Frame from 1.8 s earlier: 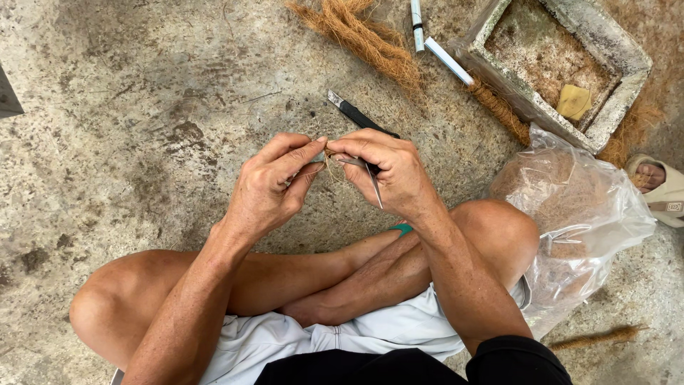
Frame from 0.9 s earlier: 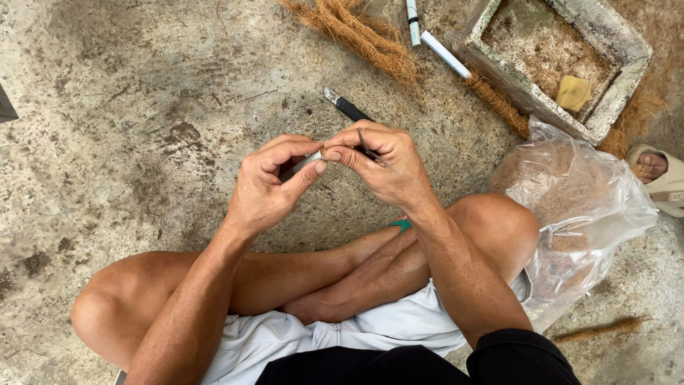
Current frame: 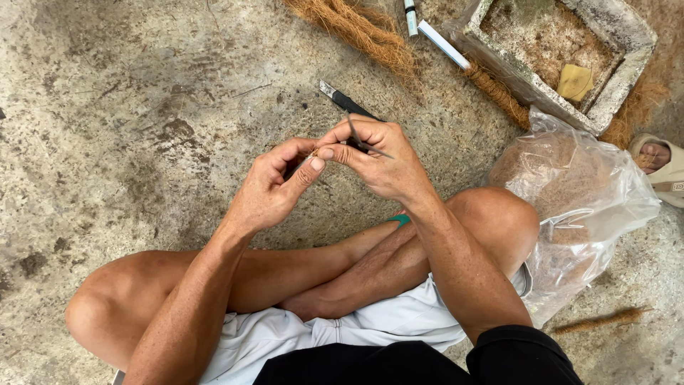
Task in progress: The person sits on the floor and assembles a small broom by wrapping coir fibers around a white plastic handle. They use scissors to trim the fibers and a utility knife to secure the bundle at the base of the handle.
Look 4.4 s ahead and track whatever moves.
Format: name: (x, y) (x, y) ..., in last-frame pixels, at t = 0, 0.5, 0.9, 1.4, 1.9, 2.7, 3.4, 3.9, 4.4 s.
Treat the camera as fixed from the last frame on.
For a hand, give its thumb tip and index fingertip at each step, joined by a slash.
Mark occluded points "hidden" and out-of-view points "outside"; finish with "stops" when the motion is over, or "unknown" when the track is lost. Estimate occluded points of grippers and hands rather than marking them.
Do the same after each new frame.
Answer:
black and orange handled scissors: (360, 144) (382, 131) (352, 150) (350, 160) (347, 162) (350, 148) (358, 159) (357, 167) (353, 160)
short white pipe with coir tuft: (301, 164) (293, 164) (294, 166) (303, 161) (305, 163) (306, 157) (307, 175) (312, 182) (308, 177)
left hand: (321, 163)/(326, 152) (293, 138)/(313, 148) (293, 141)/(311, 151) (300, 145)/(308, 165) (304, 155)/(305, 170) (303, 159)/(313, 161) (319, 179)/(322, 167) (322, 185)/(329, 185) (323, 178)/(322, 169)
right hand: (323, 152)/(321, 146) (369, 129)/(344, 118) (337, 152)/(323, 141) (333, 169)/(323, 152) (330, 172)/(321, 158) (330, 155)/(324, 146) (340, 166)/(339, 162) (343, 183)/(342, 173) (336, 169)/(338, 168)

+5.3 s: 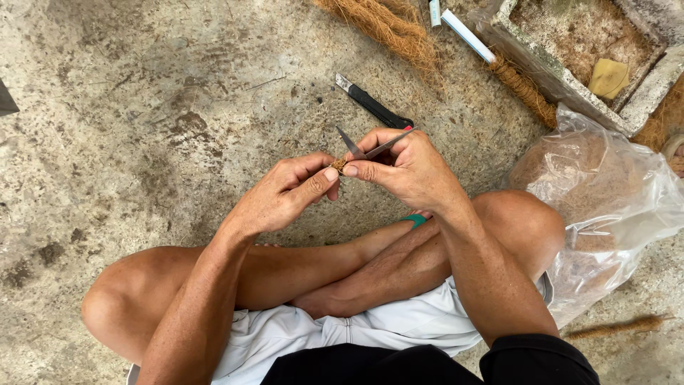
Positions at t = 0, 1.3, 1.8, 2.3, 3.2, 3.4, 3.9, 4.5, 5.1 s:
black and orange handled scissors: (363, 156) (366, 145) (362, 143) (361, 147) (358, 143) (356, 145) (348, 149) stops
left hand: (335, 172)/(340, 186) (338, 168)/(332, 161) (334, 161)/(336, 145) (332, 165)/(332, 163) (334, 159)/(332, 154) (326, 152)/(332, 159) (335, 157)/(337, 171) (320, 151)/(329, 182) (328, 151)/(329, 185)
right hand: (349, 170)/(353, 163) (351, 150)/(343, 145) (361, 146)/(359, 136) (360, 149)/(356, 143) (356, 148)/(351, 142) (355, 148)/(351, 141) (352, 151)/(345, 145) (347, 154)/(343, 146) (348, 148)/(343, 142)

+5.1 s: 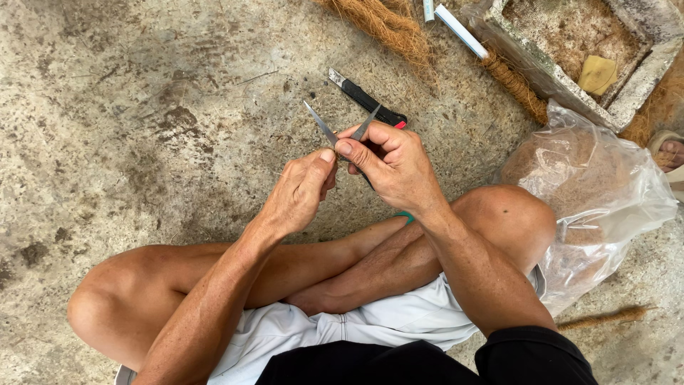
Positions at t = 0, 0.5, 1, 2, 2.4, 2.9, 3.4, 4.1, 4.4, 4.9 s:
black and orange handled scissors: (341, 143) (346, 128) (367, 145) (336, 108) (342, 111) (338, 120) (338, 127) (341, 134) (341, 141) (337, 134)
short white pipe with coir tuft: (326, 174) (330, 174) (346, 184) (321, 150) (325, 144) (318, 154) (317, 153) (318, 162) stops
left hand: (322, 149)/(323, 184) (325, 144)/(336, 170) (345, 161)/(358, 140) (340, 153)/(331, 101) (325, 151)/(325, 101) (327, 154)/(321, 127) (333, 155)/(318, 126) (335, 162)/(321, 137) (333, 170)/(324, 144) (332, 164)/(321, 142)
right hand: (342, 146)/(338, 141) (348, 129)/(339, 123) (392, 109)/(338, 131) (348, 139)/(350, 117) (339, 145)/(342, 129) (340, 151)/(347, 141) (338, 158)/(352, 134) (354, 145)/(350, 110) (351, 158)/(330, 128) (353, 149)/(349, 142)

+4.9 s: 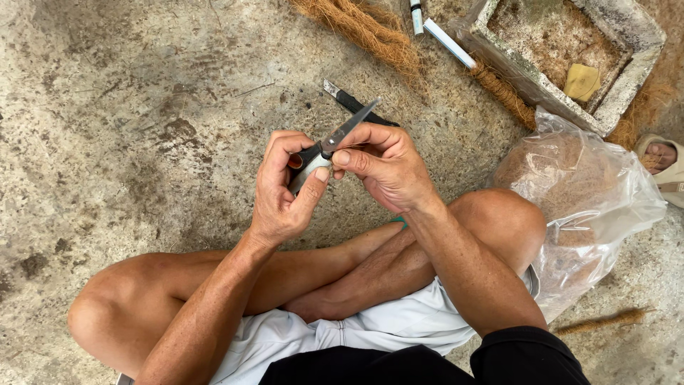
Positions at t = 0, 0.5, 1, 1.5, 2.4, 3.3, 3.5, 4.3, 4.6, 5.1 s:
black and orange handled scissors: (329, 142) (317, 126) (327, 126) (321, 123) (322, 128) (299, 140) (300, 144) (303, 141) (310, 142) (294, 130)
short white pipe with coir tuft: (310, 171) (303, 161) (309, 162) (306, 174) (325, 179) (328, 156) (328, 158) (333, 154) (340, 170) (324, 147)
left hand: (324, 171)/(313, 150) (315, 160)/(304, 139) (325, 159)/(311, 140) (315, 147)/(314, 140) (317, 149)/(319, 136) (289, 130)/(294, 133) (294, 135)/(299, 141) (317, 154)/(310, 140) (320, 157)/(317, 138) (307, 142)/(303, 126)
right hand: (345, 157)/(341, 150) (322, 167)/(323, 143) (335, 154)/(333, 139) (334, 150)/(326, 140) (339, 147)/(333, 134) (327, 158)/(315, 129) (332, 162)/(319, 135) (333, 156)/(324, 132) (333, 154)/(328, 139) (325, 160)/(328, 112)

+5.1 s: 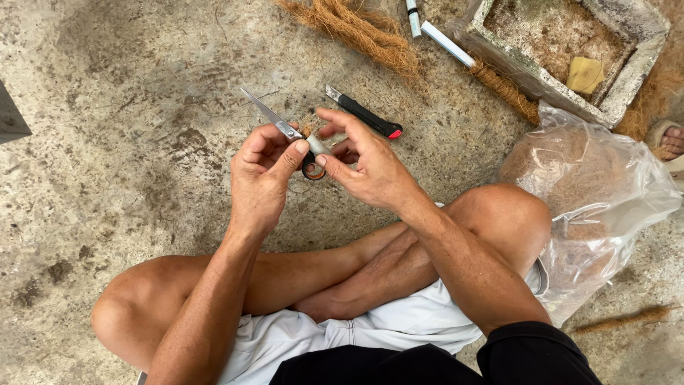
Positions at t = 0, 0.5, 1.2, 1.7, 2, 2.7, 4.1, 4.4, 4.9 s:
black and orange handled scissors: (291, 134) (291, 131) (304, 141) (303, 153) (313, 140) (295, 123) (290, 134) (302, 135) (302, 132)
short white pipe with coir tuft: (320, 149) (322, 144) (341, 148) (330, 162) (324, 170) (319, 170) (297, 196) (315, 186) (321, 178)
black utility knife: (364, 113) (364, 113) (364, 113) (364, 113) (364, 113) (352, 104) (371, 174) (350, 155) (349, 154)
left hand: (303, 144)/(299, 130) (300, 139)/(304, 129) (314, 151)/(312, 139) (319, 154)/(313, 139) (319, 151)/(319, 137) (315, 148)/(309, 124) (295, 171)/(285, 134) (306, 164)/(299, 138) (297, 149)/(279, 137)
right hand: (321, 161)/(322, 115) (321, 156)/(316, 131) (317, 155)/(314, 122) (321, 153)/(315, 140) (330, 141)/(322, 134) (357, 103)/(355, 96) (359, 174)/(355, 157) (322, 183)/(331, 151) (317, 179)/(329, 153)

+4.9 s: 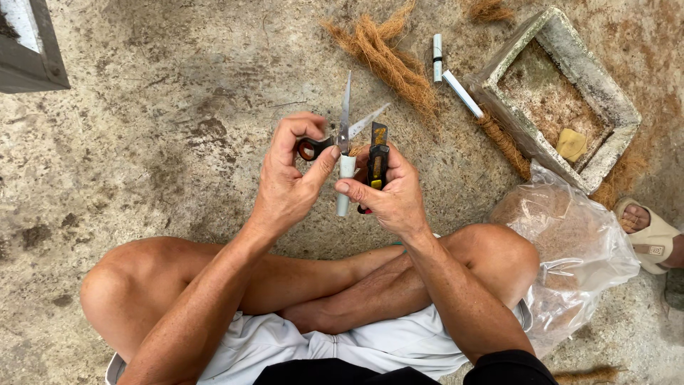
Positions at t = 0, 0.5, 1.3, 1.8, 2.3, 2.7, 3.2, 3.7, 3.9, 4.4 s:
black and orange handled scissors: (342, 138) (346, 131) (344, 131) (350, 140) (352, 143) (355, 144) (350, 141) (354, 135) (364, 145) (367, 151)
short white pipe with coir tuft: (345, 184) (346, 163) (320, 162) (324, 167) (332, 164) (336, 165) (333, 162) (335, 164) (347, 169) (351, 170)
black utility knife: (376, 167) (372, 165) (359, 165) (360, 169) (363, 173) (363, 175) (359, 172) (407, 175) (401, 180) (403, 185)
left hand: (333, 153)/(319, 138) (349, 166)/(347, 149) (339, 161)/(335, 139) (341, 170)/(338, 146) (339, 172)/(337, 145) (343, 175)/(340, 145) (340, 171)/(336, 145) (346, 168)/(341, 142) (354, 177)/(351, 150) (354, 180)/(353, 153)
right hand: (342, 185)/(357, 162) (341, 176)/(356, 155) (358, 181)/(360, 142) (362, 182)/(362, 150) (363, 186)/(362, 153) (362, 189)/(363, 155) (359, 186)/(360, 153) (368, 173)/(378, 153) (364, 171)/(374, 155) (364, 178)/(374, 167)

